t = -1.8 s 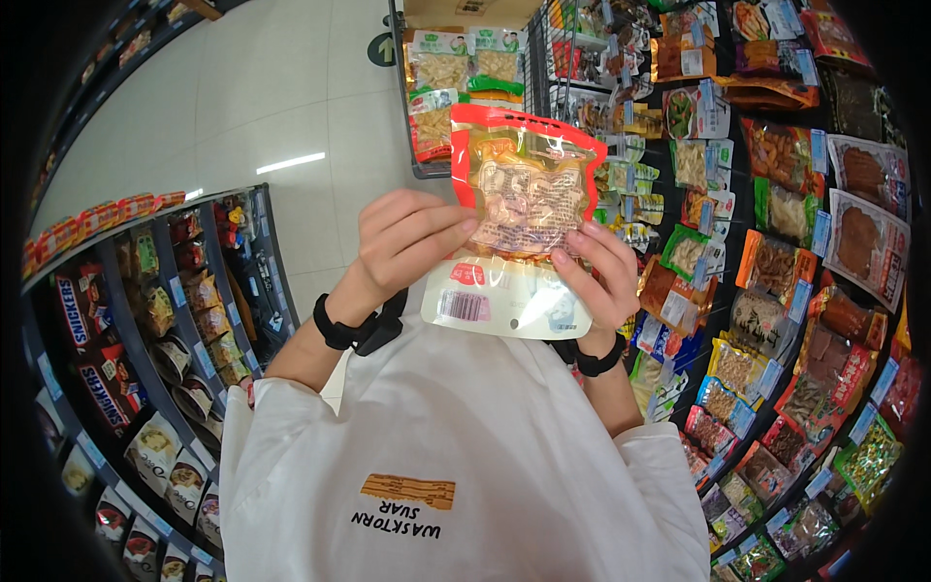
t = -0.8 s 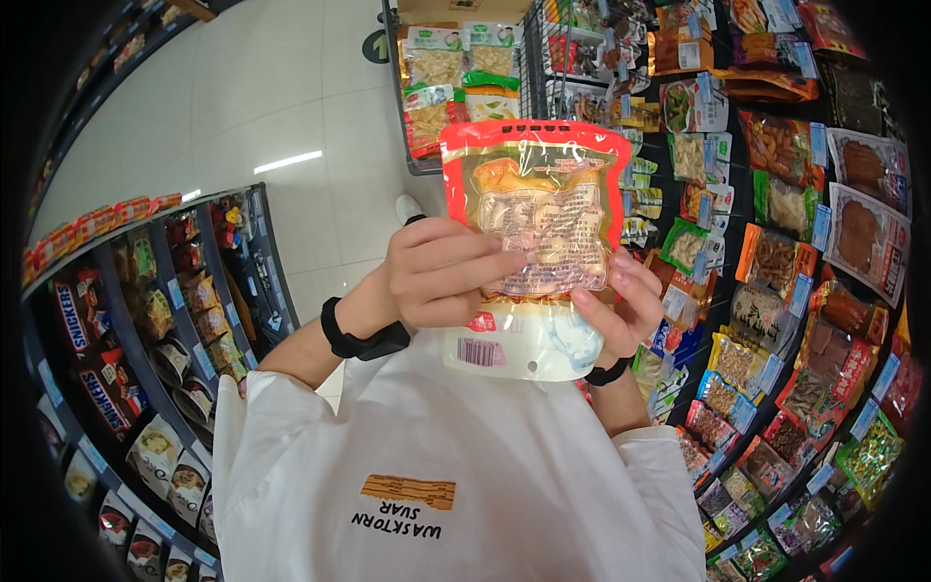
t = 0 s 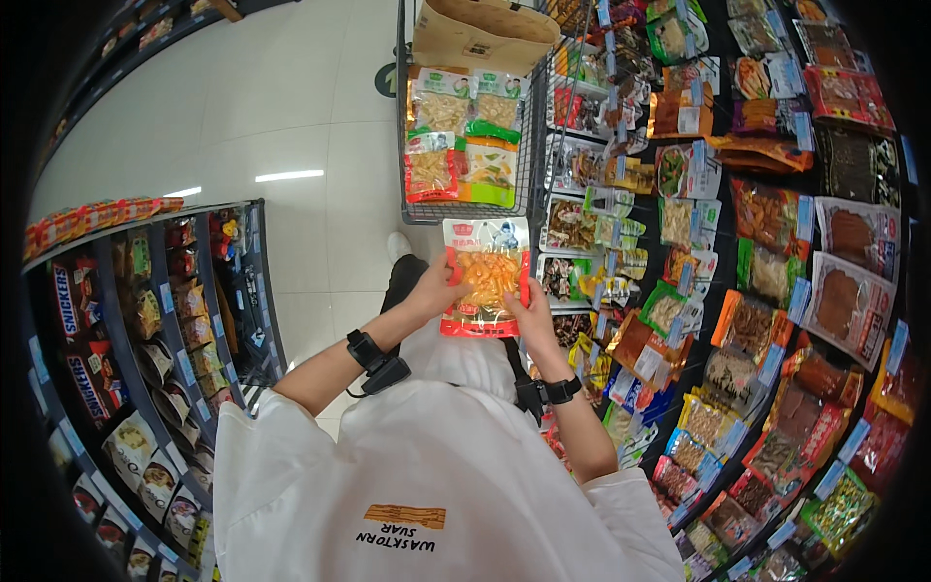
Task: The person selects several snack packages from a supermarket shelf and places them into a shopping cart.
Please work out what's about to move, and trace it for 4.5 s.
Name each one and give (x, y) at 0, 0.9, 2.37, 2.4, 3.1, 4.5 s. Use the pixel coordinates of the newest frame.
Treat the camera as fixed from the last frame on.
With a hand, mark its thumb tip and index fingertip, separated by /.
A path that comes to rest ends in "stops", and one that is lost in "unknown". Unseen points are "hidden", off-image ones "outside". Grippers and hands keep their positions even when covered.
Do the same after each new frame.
red-edged snack pouch: (486, 276) (492, 187) stops
green-edged snack pouch with white and blue top: (668, 310) (668, 310) (668, 310) (668, 310) (646, 293) (596, 309)
wire shopping cart: (473, 109) (491, 97) (496, 89) (497, 88) (472, 96) (472, 96)
left hand: (471, 285)/(464, 257) (440, 257)/(442, 232) (443, 243)/(440, 241) (443, 243)/(440, 241) (568, 288)/(571, 280) outside
right hand: (508, 293)/(515, 277) (534, 287)/(532, 284) (529, 381)/(525, 376) (530, 380)/(527, 375) (632, 319)/(639, 321) (598, 354)/(594, 363)

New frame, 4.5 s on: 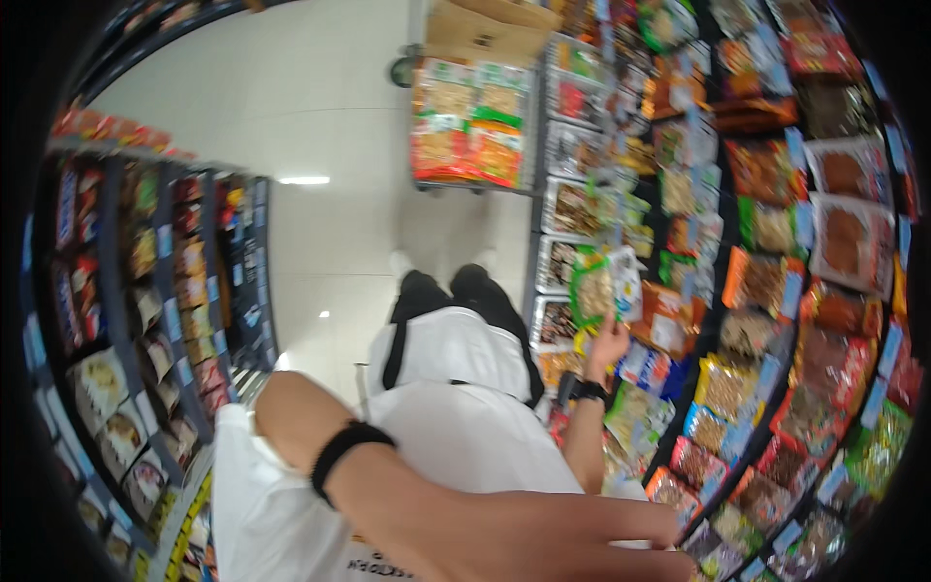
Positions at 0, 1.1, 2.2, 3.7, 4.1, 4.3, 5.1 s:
green-edged snack pouch with white and blue top: (602, 287) (502, 227) (483, 186) stops
wire shopping cart: (477, 84) (477, 84) (489, 66) (537, 125) (539, 149) (560, 99) (560, 99)
left hand: outside (489, 233)/(476, 210) (426, 218)/(432, 190) (410, 280)/(435, 252) (412, 272)/(426, 239) (473, 293)/(475, 289) (631, 301)/(644, 286)
right hand: (610, 313)/(606, 326) (521, 233)/(540, 207) (515, 221)/(514, 203) (508, 301)/(521, 275) (517, 395)/(519, 387) (525, 413)/(526, 408) (619, 361)/(634, 355)

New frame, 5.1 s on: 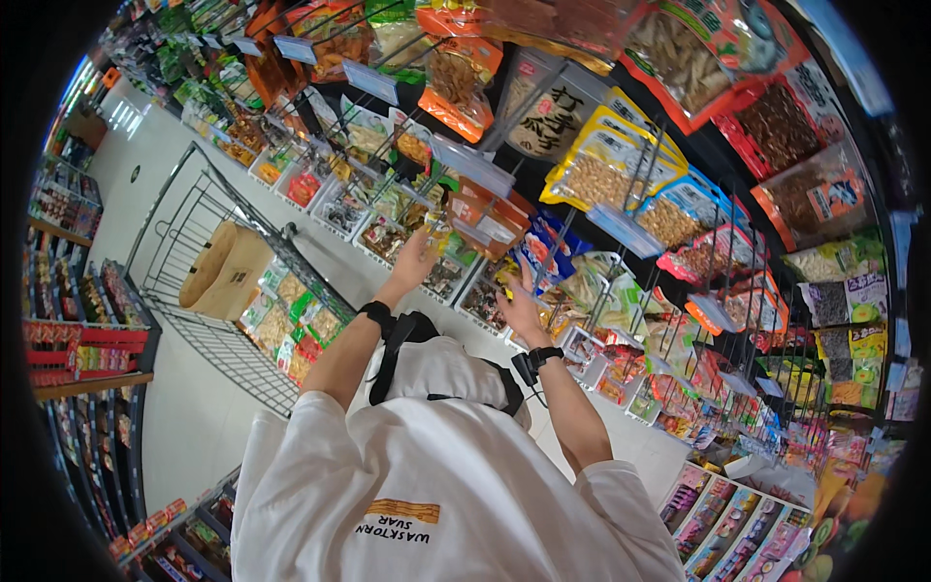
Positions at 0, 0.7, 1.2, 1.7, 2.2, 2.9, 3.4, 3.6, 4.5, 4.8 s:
gold foil snack pouch: (484, 221) (472, 251) (422, 294) (308, 363) (314, 398) (320, 408) (305, 409) (329, 421) (370, 361) (338, 352)
left hand: (435, 256)/(429, 231) (441, 233)/(438, 232) (387, 274)/(391, 271) (251, 348)/(282, 313) (213, 413)/(243, 366) (181, 401)/(207, 364) (186, 413)/(209, 377) (218, 435)/(236, 405) (324, 412)/(308, 396) (295, 405)/(278, 395)
right hand: (500, 297)/(505, 274) (501, 282)/(506, 262) (471, 334)/(462, 311) (489, 380)/(478, 373) (447, 391)/(423, 356) (389, 463)/(389, 403) (368, 461)/(359, 422) (385, 430)/(373, 412) (370, 416)/(368, 404) (334, 398)/(328, 381)

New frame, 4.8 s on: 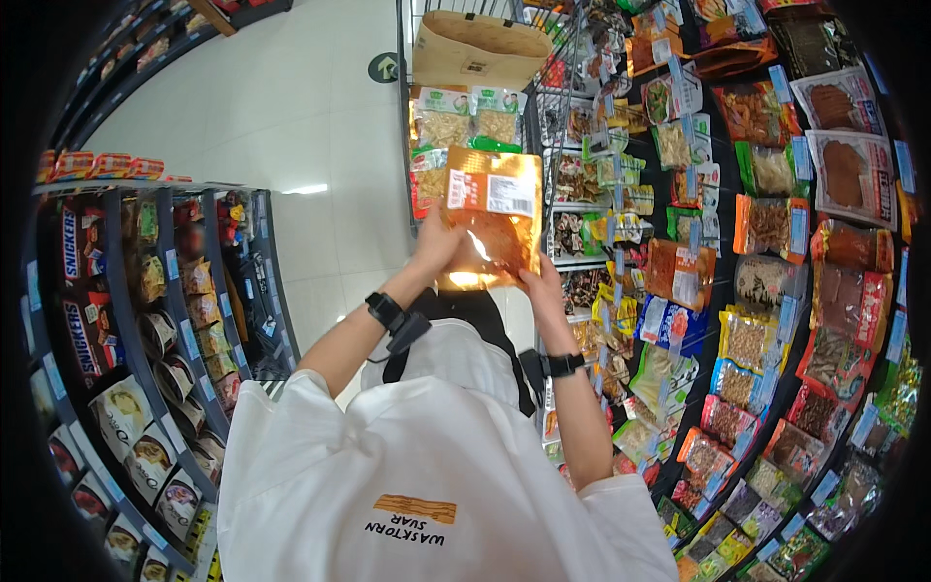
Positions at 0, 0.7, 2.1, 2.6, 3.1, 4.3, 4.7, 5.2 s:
gold foil snack pouch: (492, 215) (438, 115) stops
blue spicy cabbage snack pouch: (669, 323) (669, 323) (660, 322) (642, 327) (607, 329) (504, 206) (481, 199) (504, 202)
wire shopping cart: (477, 95) (480, 100) (483, 70) stops
left hand: (464, 226)/(448, 197) (410, 198)/(411, 218) (564, 308)/(566, 304) (558, 314)/(560, 313) (536, 313)/(537, 310) (480, 321)/(492, 288) (452, 315)/(468, 276) (483, 308)/(499, 279)
right hand: (520, 268)/(523, 248) (538, 297)/(535, 292) (650, 344)/(654, 346) (646, 351)/(638, 350) (615, 352)/(605, 354) (588, 367)/(590, 346) (545, 354)/(559, 322) (549, 353)/(562, 326)

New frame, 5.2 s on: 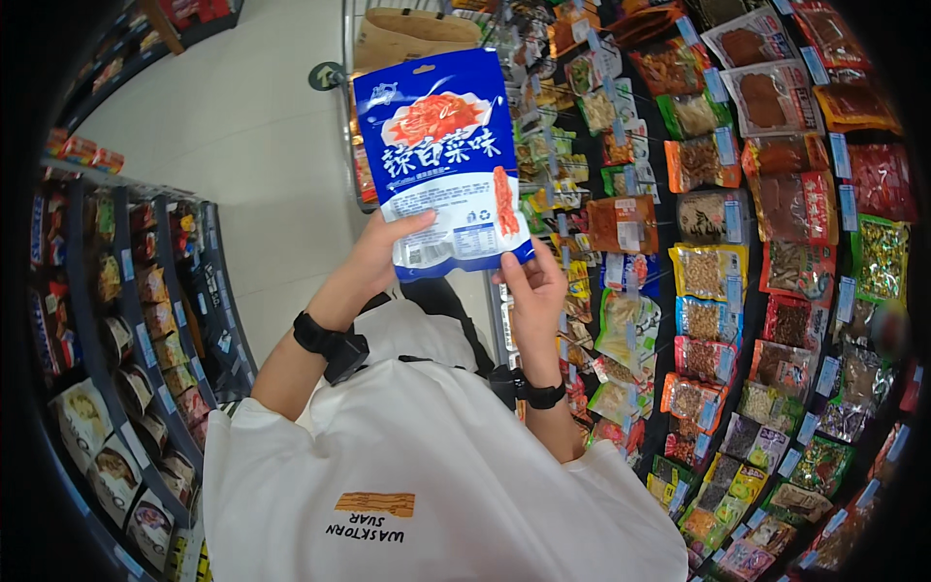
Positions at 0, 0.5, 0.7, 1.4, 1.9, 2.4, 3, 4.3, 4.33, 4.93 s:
blue spicy cabbage snack pouch: (442, 163) (417, 171) (508, 181) (431, 221) (414, 144) stops
clear green-trimmed bamboo shoot pouch: (626, 320) (626, 320) (626, 320) (626, 320) (626, 320) (626, 320) (626, 320) (617, 310) (620, 311) (581, 313)
wire shopping cart: (415, 41) (415, 41) (415, 41) (415, 41) (414, 97) (412, 103) (422, 131) (429, 158) stops
left hand: (433, 213)/(445, 193) (465, 191)/(455, 172) (509, 190)/(498, 153) (438, 200)/(424, 182) (415, 185)/(402, 174) (379, 237)/(370, 217) (399, 278)/(394, 240) (417, 352)/(415, 338) (418, 358)/(415, 345) (410, 377)/(407, 369)
right hand: (504, 257)/(512, 233) (506, 223)/(530, 189) (494, 206)/(521, 164) (478, 185)/(477, 178) (483, 166)/(487, 158) (471, 229)/(469, 206) (490, 260)/(492, 232) (606, 331)/(609, 332) (610, 331)/(612, 333) (598, 338)/(594, 337)

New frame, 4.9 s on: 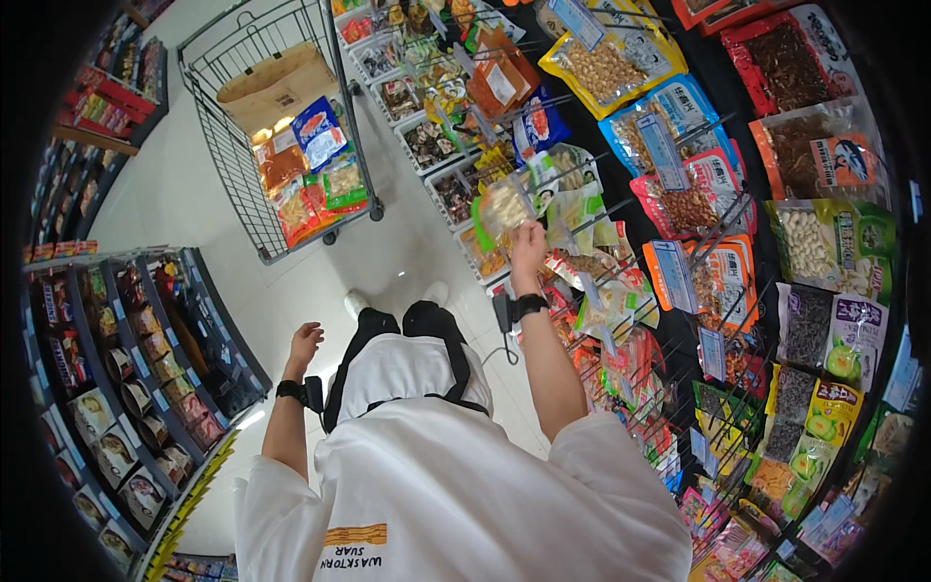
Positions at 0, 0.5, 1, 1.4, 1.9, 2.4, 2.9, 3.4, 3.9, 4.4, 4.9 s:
clear green-trimmed bamboo shoot pouch: (511, 205) (441, 246) (366, 265) (350, 266) (356, 249) (302, 204) (318, 221) stops
wire shopping cart: (282, 128) (282, 128) (282, 128) (282, 128) (282, 128) (282, 128) (293, 142) (290, 146) (291, 156) (297, 173) (297, 173)
left hand: (320, 331)/(321, 325) (329, 287)/(333, 281) (299, 289)/(305, 278) (272, 284)/(286, 281) (292, 260)/(295, 252) (268, 218)/(253, 211) (297, 280)/(294, 262) (311, 301)/(308, 285) (329, 314)/(325, 288) (394, 310)/(404, 293) outside/(631, 578)
right hand: (524, 224)/(521, 226) (458, 261)/(453, 264) (366, 277)/(361, 282) (331, 285)/(333, 271) (330, 248)/(332, 230) (285, 200)/(279, 179) (373, 242)/(360, 216) (391, 242)/(386, 216) (480, 301)/(488, 292) (568, 273)/(579, 268) (574, 243)/(574, 250)

